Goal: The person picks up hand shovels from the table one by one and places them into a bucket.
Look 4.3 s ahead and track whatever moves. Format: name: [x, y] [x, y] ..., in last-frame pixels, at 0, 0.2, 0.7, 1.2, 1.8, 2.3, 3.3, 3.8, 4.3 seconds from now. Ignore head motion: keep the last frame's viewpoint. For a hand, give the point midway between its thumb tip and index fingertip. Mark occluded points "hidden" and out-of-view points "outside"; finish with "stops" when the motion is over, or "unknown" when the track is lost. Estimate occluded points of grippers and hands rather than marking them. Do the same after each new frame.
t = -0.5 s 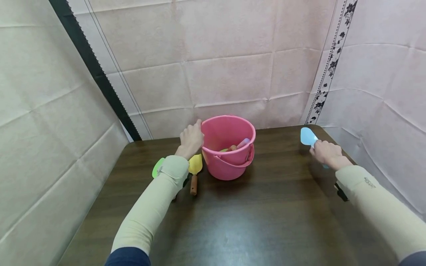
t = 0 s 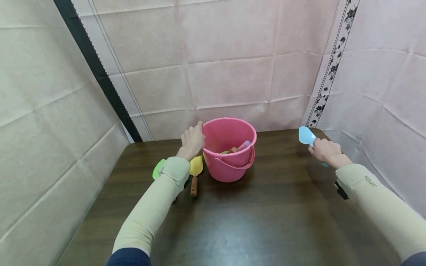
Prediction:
light blue shovel: [308, 137] [306, 135] [304, 129] [303, 127] [301, 124] [298, 121] [289, 119] [288, 117] [281, 115]
right hand: [314, 148] [311, 145] [309, 140] [309, 138] [306, 134] [303, 131] [296, 129] [294, 127] [289, 125]

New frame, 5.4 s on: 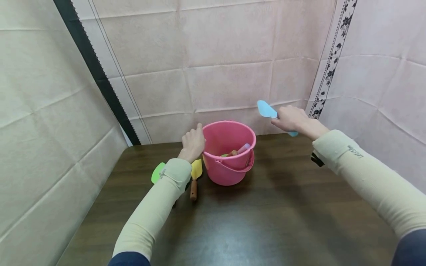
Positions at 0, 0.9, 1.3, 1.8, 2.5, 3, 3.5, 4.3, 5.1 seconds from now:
light blue shovel: [269, 112] [248, 115] [241, 118] [231, 129] [223, 140] [221, 143] [221, 146] [221, 153] [221, 155]
right hand: [276, 121] [256, 123] [248, 127] [239, 135] [228, 145] [226, 146] [227, 147] [227, 152] [227, 151]

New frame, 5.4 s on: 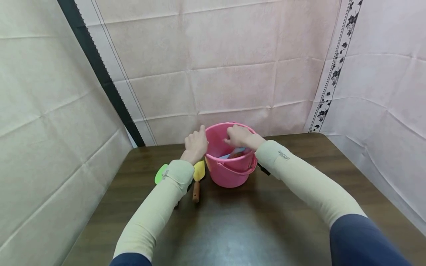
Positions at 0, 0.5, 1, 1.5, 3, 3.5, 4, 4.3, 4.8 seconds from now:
yellow shovel with wooden handle: [198, 176] [198, 176] [198, 176] [198, 176] [194, 162] [193, 156] [191, 151] [189, 147] [189, 143]
left hand: [203, 136] [200, 133] [190, 148] [196, 175] [193, 174] [192, 167] [189, 163] [188, 160] [188, 156]
right hand: [226, 142] [243, 126] [246, 130] stops

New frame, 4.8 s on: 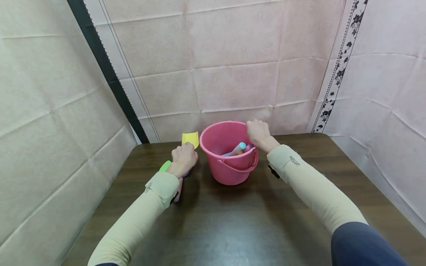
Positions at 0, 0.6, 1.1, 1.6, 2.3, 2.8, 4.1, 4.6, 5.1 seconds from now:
yellow shovel with wooden handle: [190, 140] [190, 134] [198, 128] [211, 128] [224, 136] [229, 142] [228, 146] stops
left hand: [190, 153] [189, 146] [195, 139] [205, 138] [218, 141] [222, 147] [212, 130] [184, 156] [183, 186]

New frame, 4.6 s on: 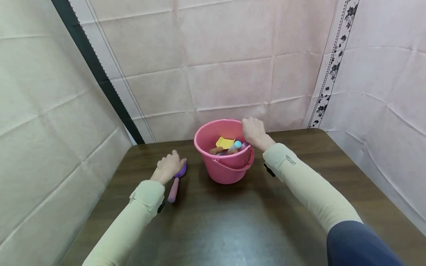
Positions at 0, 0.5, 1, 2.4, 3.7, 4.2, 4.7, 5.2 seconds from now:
purple shovel with pink handle: [180, 174] [180, 174] [178, 169] [175, 150] [181, 130] [193, 123] [211, 125] [222, 133]
left hand: [178, 156] [178, 186] [177, 186] [174, 166] [177, 147] [185, 139] [199, 137] [209, 141]

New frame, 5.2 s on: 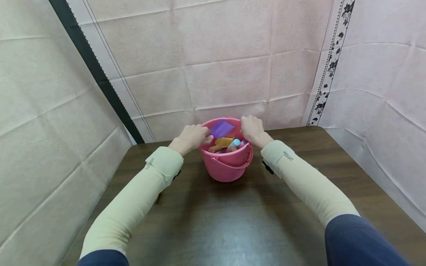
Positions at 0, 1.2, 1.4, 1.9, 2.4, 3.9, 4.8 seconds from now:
purple shovel with pink handle: [220, 130] [225, 138] [225, 138] [225, 138] [221, 144] stops
green shovel with wooden handle: [166, 174] [166, 174] [166, 174] [166, 174] [166, 174] [161, 171] [161, 164]
left hand: [208, 139] [213, 143] [213, 143] [215, 142] [201, 128] [158, 183] [157, 175]

